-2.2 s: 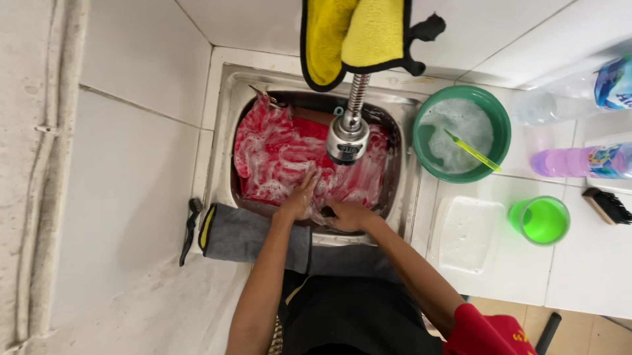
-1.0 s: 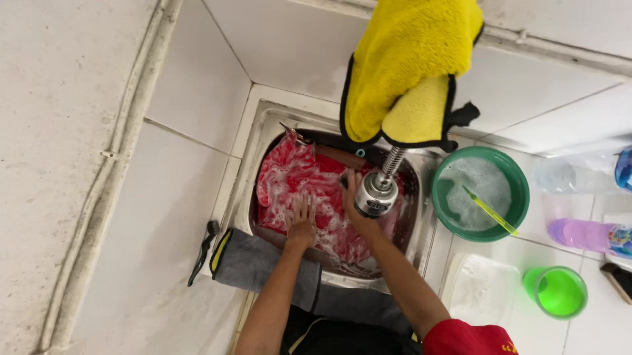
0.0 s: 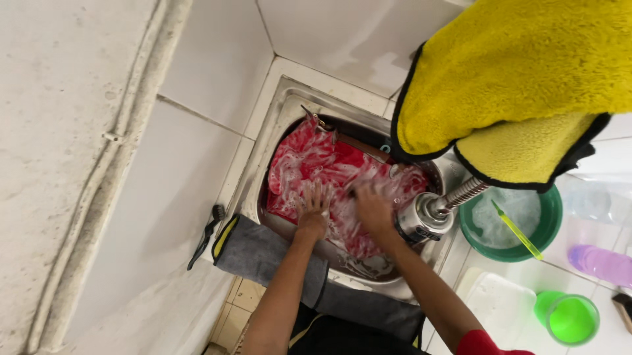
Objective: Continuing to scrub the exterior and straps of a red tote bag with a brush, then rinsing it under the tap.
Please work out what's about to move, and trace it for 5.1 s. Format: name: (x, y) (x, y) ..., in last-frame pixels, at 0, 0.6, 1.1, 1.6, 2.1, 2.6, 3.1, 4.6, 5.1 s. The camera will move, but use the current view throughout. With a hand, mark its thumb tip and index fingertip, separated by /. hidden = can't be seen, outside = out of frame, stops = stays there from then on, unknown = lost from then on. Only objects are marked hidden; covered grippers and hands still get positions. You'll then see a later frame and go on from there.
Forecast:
small black scrub brush: (355, 192) (340, 182) (316, 191) (342, 159) (330, 156) (352, 162) (371, 163) (352, 222) (329, 213)
left hand: (326, 213)/(332, 185) (321, 217)/(330, 191) (300, 213)/(300, 178) (304, 221)/(306, 182) (307, 219)/(307, 180) (304, 216)/(307, 180) (304, 218)/(309, 177) (286, 203)/(272, 192) (298, 191)/(281, 175)
right hand: (355, 201)/(356, 188) (343, 192)/(355, 177) (323, 202)/(323, 189) (337, 180)/(338, 160) (326, 173)/(331, 155) (353, 177)/(353, 159) (365, 177)/(365, 154) (345, 242)/(343, 220) (321, 232)/(320, 210)

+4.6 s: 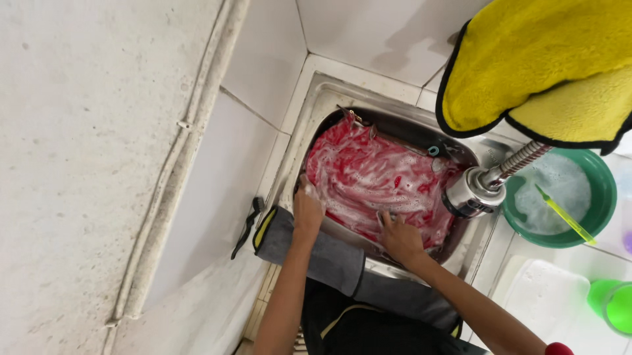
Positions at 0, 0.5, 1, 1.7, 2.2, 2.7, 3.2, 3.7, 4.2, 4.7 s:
red tote bag with brown straps: (375, 183) (383, 184) (376, 195) (369, 196) (372, 193) (362, 196) (369, 189) (378, 195) (372, 183) (373, 179)
small black scrub brush: (387, 217) (364, 208) (408, 220) (338, 187) (337, 180) (416, 210) (575, 313) (511, 247) (362, 141) (323, 125)
left hand: (323, 197)/(309, 188) (336, 185)/(319, 170) (305, 191)/(301, 198) (304, 188)/(298, 184) (299, 193)/(299, 198) (304, 203)/(296, 190) (409, 253)/(419, 227) (326, 168)/(314, 159) (311, 148)/(311, 159) (307, 157)/(312, 153)
right hand: (381, 237)/(378, 215) (357, 227)/(355, 205) (395, 241)/(403, 222) (324, 198)/(335, 179) (333, 185)/(341, 174) (411, 210)/(421, 205) (540, 301)/(580, 303) (487, 250)/(521, 235) (347, 141)/(360, 133) (317, 131)/(329, 119)

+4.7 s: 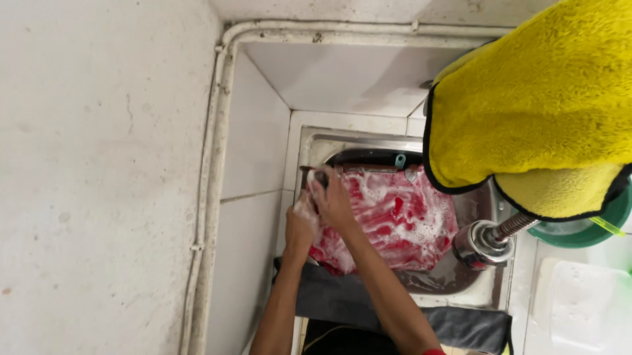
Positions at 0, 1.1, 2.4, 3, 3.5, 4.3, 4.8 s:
red tote bag with brown straps: (381, 217) (368, 223) (378, 220) (381, 226) (383, 229) (379, 224) (398, 229)
small black scrub brush: (321, 179) (394, 195) hidden (339, 258) (348, 252) (469, 229) (468, 271)
left hand: (314, 211)/(318, 205) (302, 210)/(304, 201) (388, 248)/(388, 210) (359, 225)/(363, 209) (368, 213)/(369, 204) (447, 288)/(452, 257) (425, 237)/(416, 238)
right hand: (317, 187)/(325, 172) (377, 200)/(381, 190) (422, 224)/(426, 206) (330, 252)/(329, 227) (344, 259)/(345, 240) (453, 240)/(477, 220) (437, 280)/(459, 269)

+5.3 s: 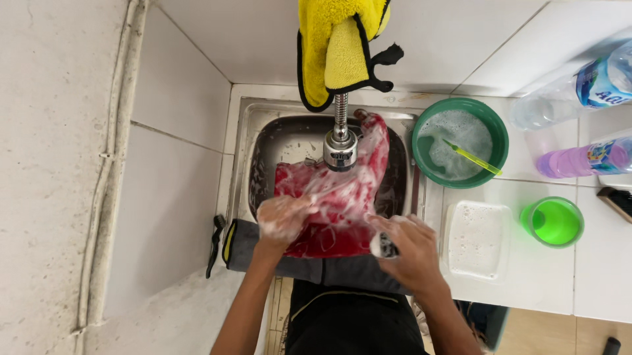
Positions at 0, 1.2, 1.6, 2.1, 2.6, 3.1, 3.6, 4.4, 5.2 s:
red tote bag with brown straps: (334, 197) (319, 208) (316, 210) (316, 211) (310, 212) (312, 212) (314, 216) (314, 210) (312, 219)
small black scrub brush: (386, 246) (381, 245) (356, 252) (475, 236) (343, 228) (329, 266) (339, 227) (310, 262) (309, 199)
left hand: (309, 214)/(311, 209) (284, 228)/(275, 231) (285, 233)/(275, 228) (348, 232)/(340, 195) (340, 273)/(345, 267) (331, 277)/(329, 286) (326, 269)/(306, 262) (324, 279)/(306, 260) (325, 274)/(315, 249)
right hand: (375, 248)/(375, 226) (372, 273)/(365, 246) (357, 267)/(352, 251) (464, 246)/(484, 228) (344, 247)/(345, 227) (327, 275)/(328, 252) (336, 250)/(339, 231) (308, 268)/(313, 250) (297, 203)/(313, 199)

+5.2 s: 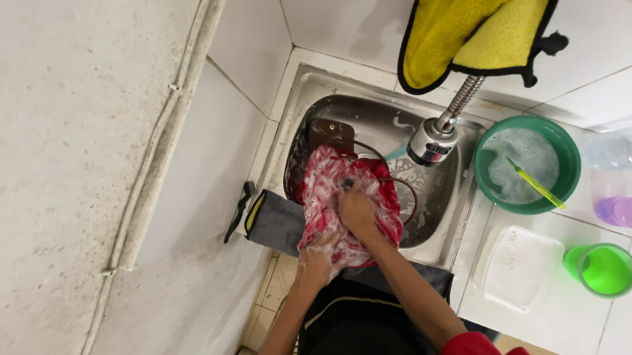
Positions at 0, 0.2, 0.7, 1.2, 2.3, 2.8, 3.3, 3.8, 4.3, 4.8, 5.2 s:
small black scrub brush: (349, 185) (359, 157) (359, 180) (329, 195) (307, 208) (314, 224) (318, 189) (339, 158) (319, 179) (354, 160) (349, 157)
left hand: (350, 266)/(344, 238) (346, 267)/(342, 237) (336, 259)/(329, 247) (309, 248)/(306, 242) (312, 251)/(296, 241) (303, 243)/(300, 232) (310, 242)/(307, 229) (305, 247)/(304, 242) (302, 248)/(302, 245) (306, 241)/(302, 241) (354, 199)/(343, 182)
right hand: (336, 186)/(351, 186) (349, 161)/(364, 161) (350, 183)/(362, 182) (319, 215)/(326, 199) (298, 232)/(306, 213) (309, 241)/(311, 223) (318, 201)/(319, 185) (329, 168)/(342, 160) (316, 180)/(327, 175) (346, 166)/(356, 161) (339, 163)/(353, 151)

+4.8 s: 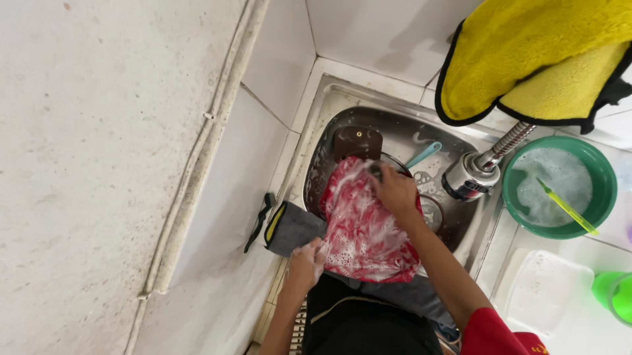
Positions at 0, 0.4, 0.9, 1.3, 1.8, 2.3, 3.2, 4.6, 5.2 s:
red tote bag with brown straps: (369, 220) (366, 217) (372, 220) (374, 217) (375, 216) (358, 209) (339, 214) (364, 176) (407, 196)
small black scrub brush: (376, 173) (371, 170) (385, 176) (377, 176) (456, 221) (419, 208) (461, 190) (497, 216) (396, 193)
left hand: (325, 252)/(321, 252) (375, 213)/(364, 194) (364, 169)/(371, 177) (371, 179)/(376, 178) (413, 231)/(392, 208) (362, 257)/(364, 257) (278, 219)/(288, 235) (376, 183)/(399, 165) (373, 209)/(353, 183)
right hand: (368, 179)/(378, 172) (361, 176)/(375, 163) (369, 178)/(378, 176) (371, 183)/(381, 172) (447, 217)/(460, 221) (406, 215)/(428, 210) (434, 199)/(446, 186) (469, 210)/(486, 207) (381, 211)/(391, 192)

